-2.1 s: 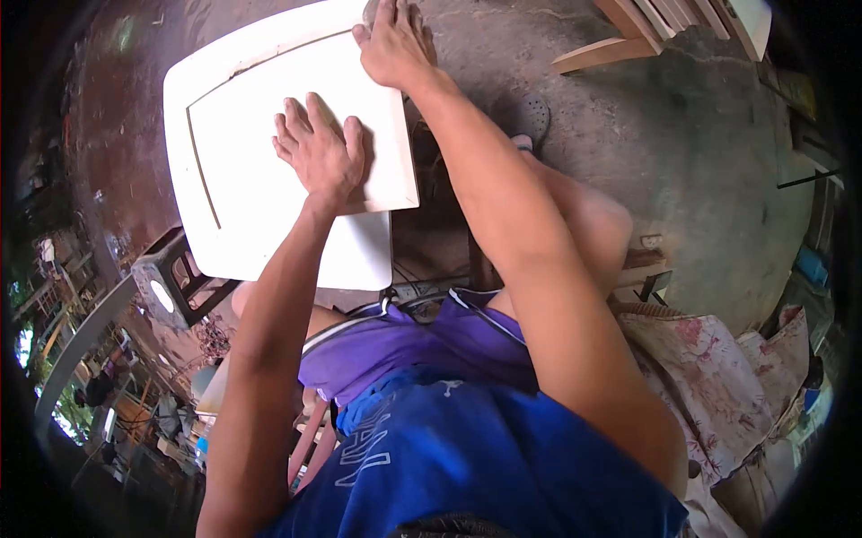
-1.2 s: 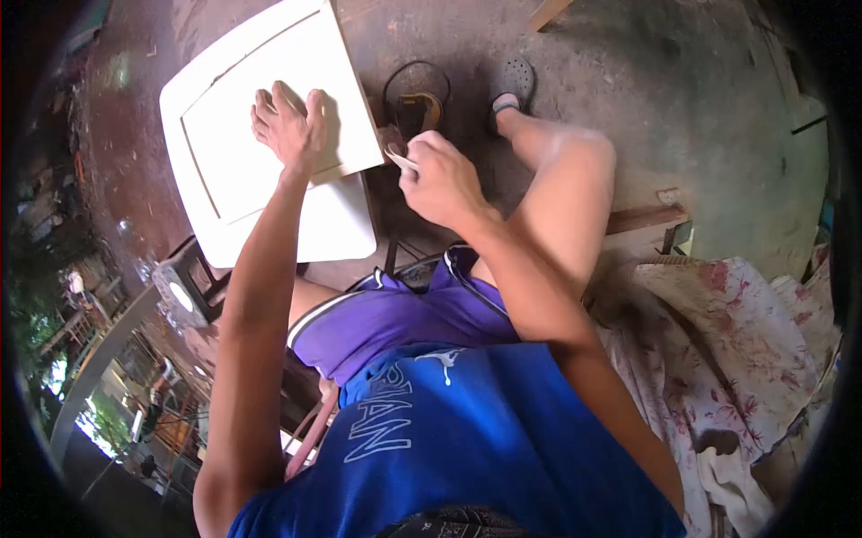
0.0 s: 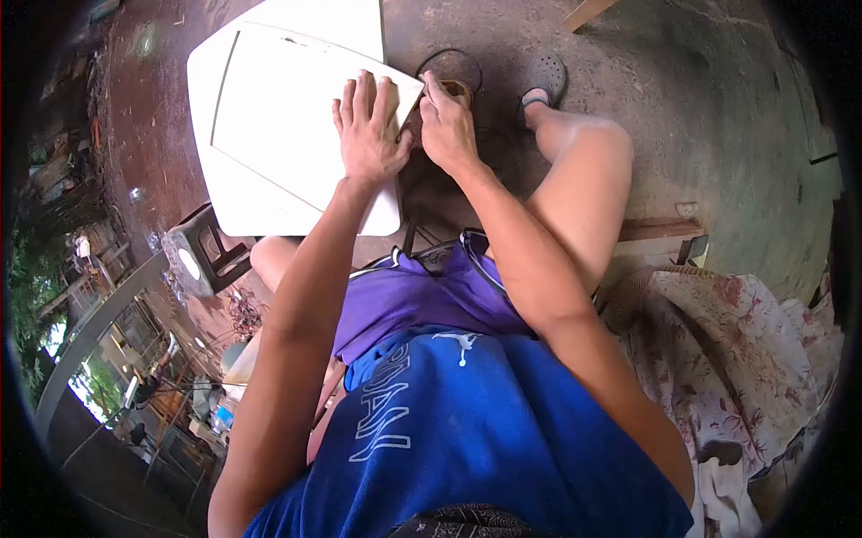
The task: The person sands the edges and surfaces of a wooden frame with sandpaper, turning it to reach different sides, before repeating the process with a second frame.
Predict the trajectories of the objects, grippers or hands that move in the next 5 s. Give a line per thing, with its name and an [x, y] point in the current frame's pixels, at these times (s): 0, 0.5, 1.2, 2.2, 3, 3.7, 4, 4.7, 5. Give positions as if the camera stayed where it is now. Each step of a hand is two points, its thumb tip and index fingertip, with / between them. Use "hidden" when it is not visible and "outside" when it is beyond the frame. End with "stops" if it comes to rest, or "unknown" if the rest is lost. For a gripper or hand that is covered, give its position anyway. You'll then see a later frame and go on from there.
folded sandpaper disc: [427, 89] [421, 80] [418, 78] [421, 76] [420, 81] [441, 75] [418, 73] [438, 100] [454, 60]
right hand: [425, 101]/[428, 76] [430, 97]/[423, 79] [427, 99]/[421, 75] [426, 97]/[421, 72] [428, 103]/[424, 74] [432, 84]/[435, 91] [408, 84]/[433, 91] [424, 107]/[442, 111] [455, 68]/[459, 60]

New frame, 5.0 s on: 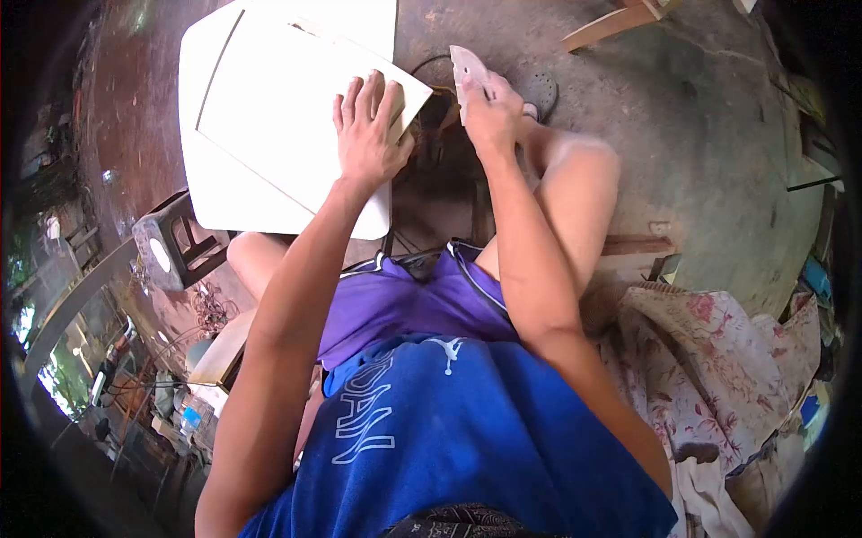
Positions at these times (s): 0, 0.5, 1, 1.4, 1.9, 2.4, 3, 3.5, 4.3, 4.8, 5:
pale wooden frame panel: [303, 102] [307, 110] [312, 114] [320, 113] [311, 110] [308, 111] [308, 107] [305, 110] [308, 111] [296, 115] [295, 119]
folded sandpaper disc: [466, 70] [438, 86] [432, 89] [462, 86] [447, 86] [434, 103] [440, 98] [434, 84] [462, 128] [436, 144] [434, 142]
left hand: [406, 131]/[396, 81] [402, 131]/[413, 94] [420, 126]/[410, 98] [423, 119]/[424, 92] [416, 87]/[406, 73] [413, 89]/[400, 65] [412, 88]/[400, 65] [334, 240]/[331, 212] [399, 123]/[389, 112] [379, 111]/[366, 94] [378, 110]/[364, 93]
right hand: [467, 79]/[471, 71] [447, 96]/[436, 77] [440, 105]/[427, 78] [461, 103]/[465, 74] [447, 103]/[446, 72] [448, 118]/[435, 86] [449, 109]/[439, 84] [438, 91]/[423, 82] [454, 142]/[454, 135] [423, 153]/[439, 124] [424, 148]/[438, 120]

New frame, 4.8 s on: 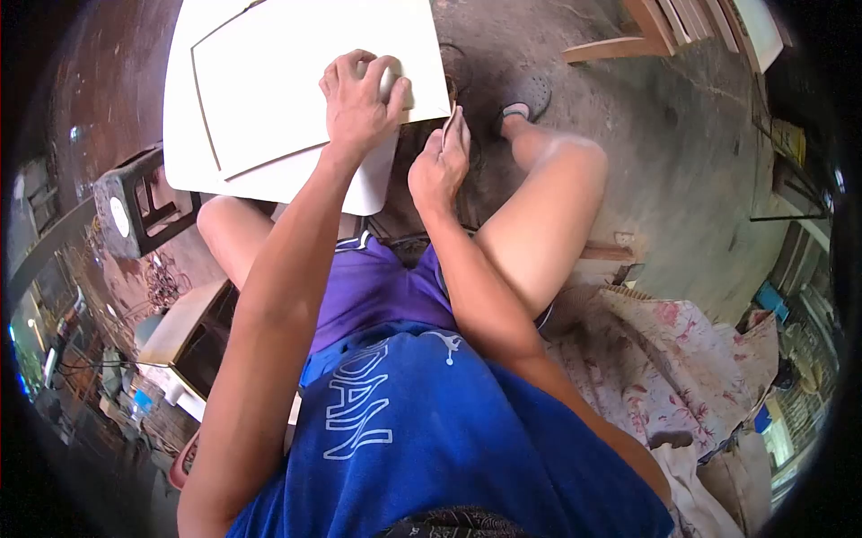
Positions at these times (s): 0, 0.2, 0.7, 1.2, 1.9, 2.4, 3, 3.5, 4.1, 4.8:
pale wooden frame panel: [312, 70] [311, 74] [312, 77] [315, 73] [328, 72] [336, 74] [337, 74] [329, 74] stops
folded sandpaper disc: [451, 126] [450, 124] [452, 119] [449, 128] [448, 115] [471, 115] [441, 125] [445, 125] [444, 117] [451, 114]
right hand: [438, 133]/[457, 108] [440, 128]/[457, 104] [441, 120]/[453, 98] [439, 128]/[457, 106] [438, 134]/[457, 102] [464, 119]/[469, 105] [454, 108]/[438, 116] [458, 108]/[446, 116] [457, 105]/[442, 110] [451, 107]/[444, 116]

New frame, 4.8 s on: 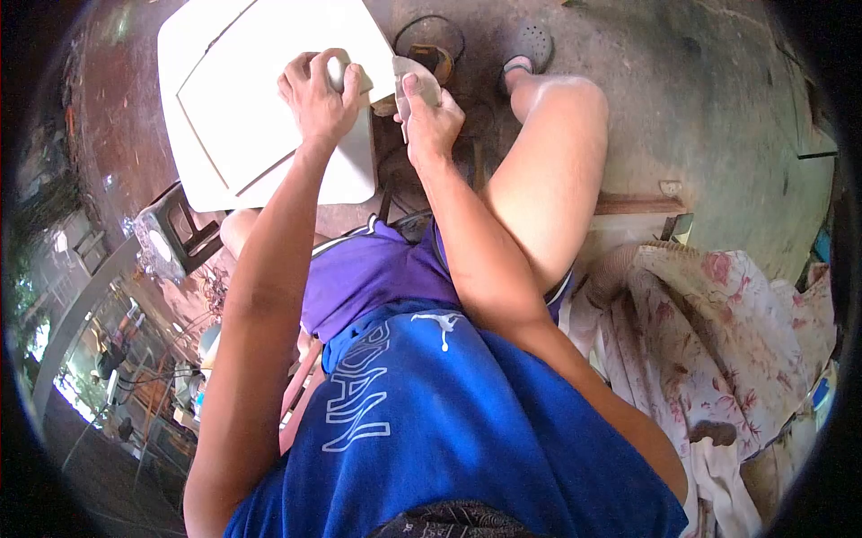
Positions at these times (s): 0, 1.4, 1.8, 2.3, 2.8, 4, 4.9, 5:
pale wooden frame panel: [283, 85] [288, 81] [289, 72] [271, 83] [293, 69] [296, 66] [298, 59] [295, 57]
folded sandpaper disc: [414, 83] [420, 90] [417, 81] [476, 51] [395, 74] [486, 47] [441, 48] [439, 47]
left hand: [356, 72]/[337, 55] [355, 70]/[337, 50] [357, 72]/[337, 54] [385, 73]/[348, 30] [259, 200]/[297, 172] [313, 140]/[315, 124] [392, 77]/[384, 21] [393, 78]/[388, 20]
right hand: [407, 77]/[410, 88] [439, 82]/[418, 85] [432, 67]/[414, 74] [484, 44]/[480, 46] [401, 73]/[394, 69] [487, 51]/[483, 39] [433, 52]/[443, 28] [434, 52]/[442, 26]

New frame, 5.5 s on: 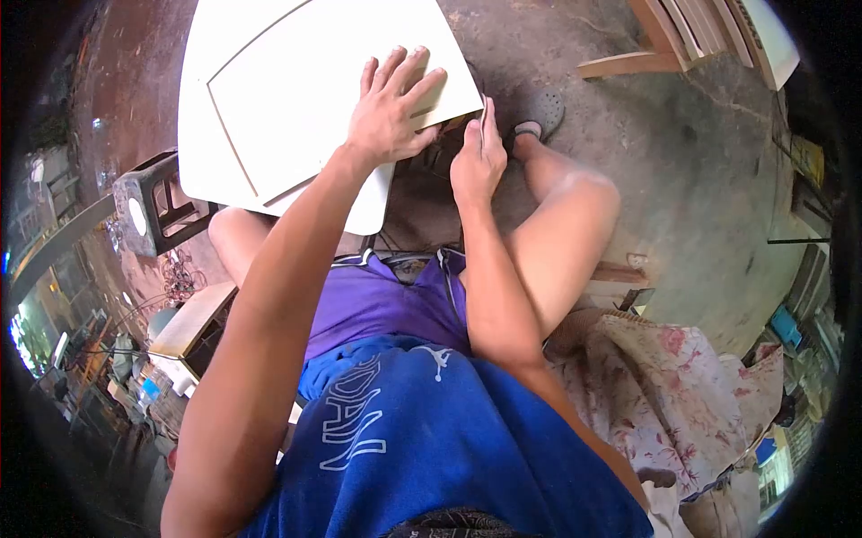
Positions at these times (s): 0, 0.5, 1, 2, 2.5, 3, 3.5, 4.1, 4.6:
pale wooden frame panel: [337, 83] [331, 85] [340, 81] [353, 86] [352, 87] [363, 82] stops

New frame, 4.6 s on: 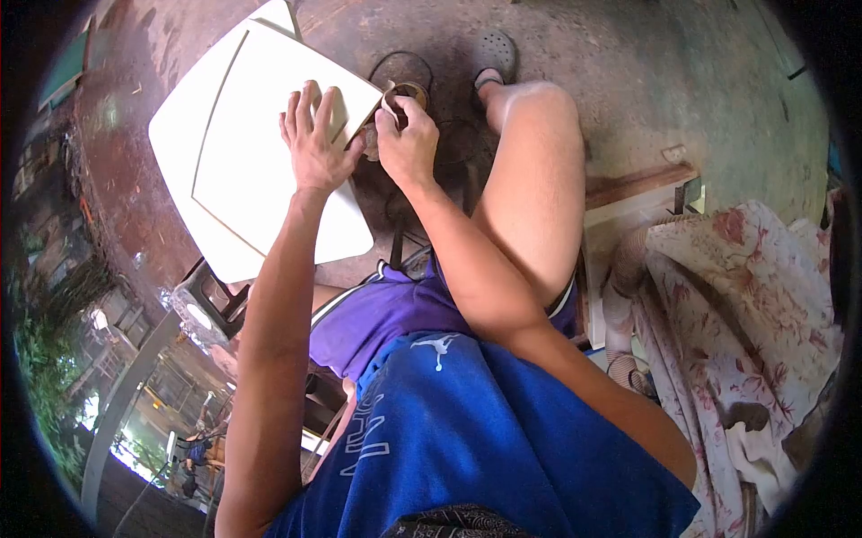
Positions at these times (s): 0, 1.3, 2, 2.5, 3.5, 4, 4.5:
folded sandpaper disc: [392, 105] [387, 95] [388, 92] [389, 96] [384, 87] [374, 89] [392, 103]
right hand: [381, 113]/[388, 99] [381, 110]/[386, 85] [384, 107]/[390, 82] [382, 116]/[388, 86] [394, 113]/[379, 85] [391, 121]/[376, 88] [398, 121]/[392, 95]

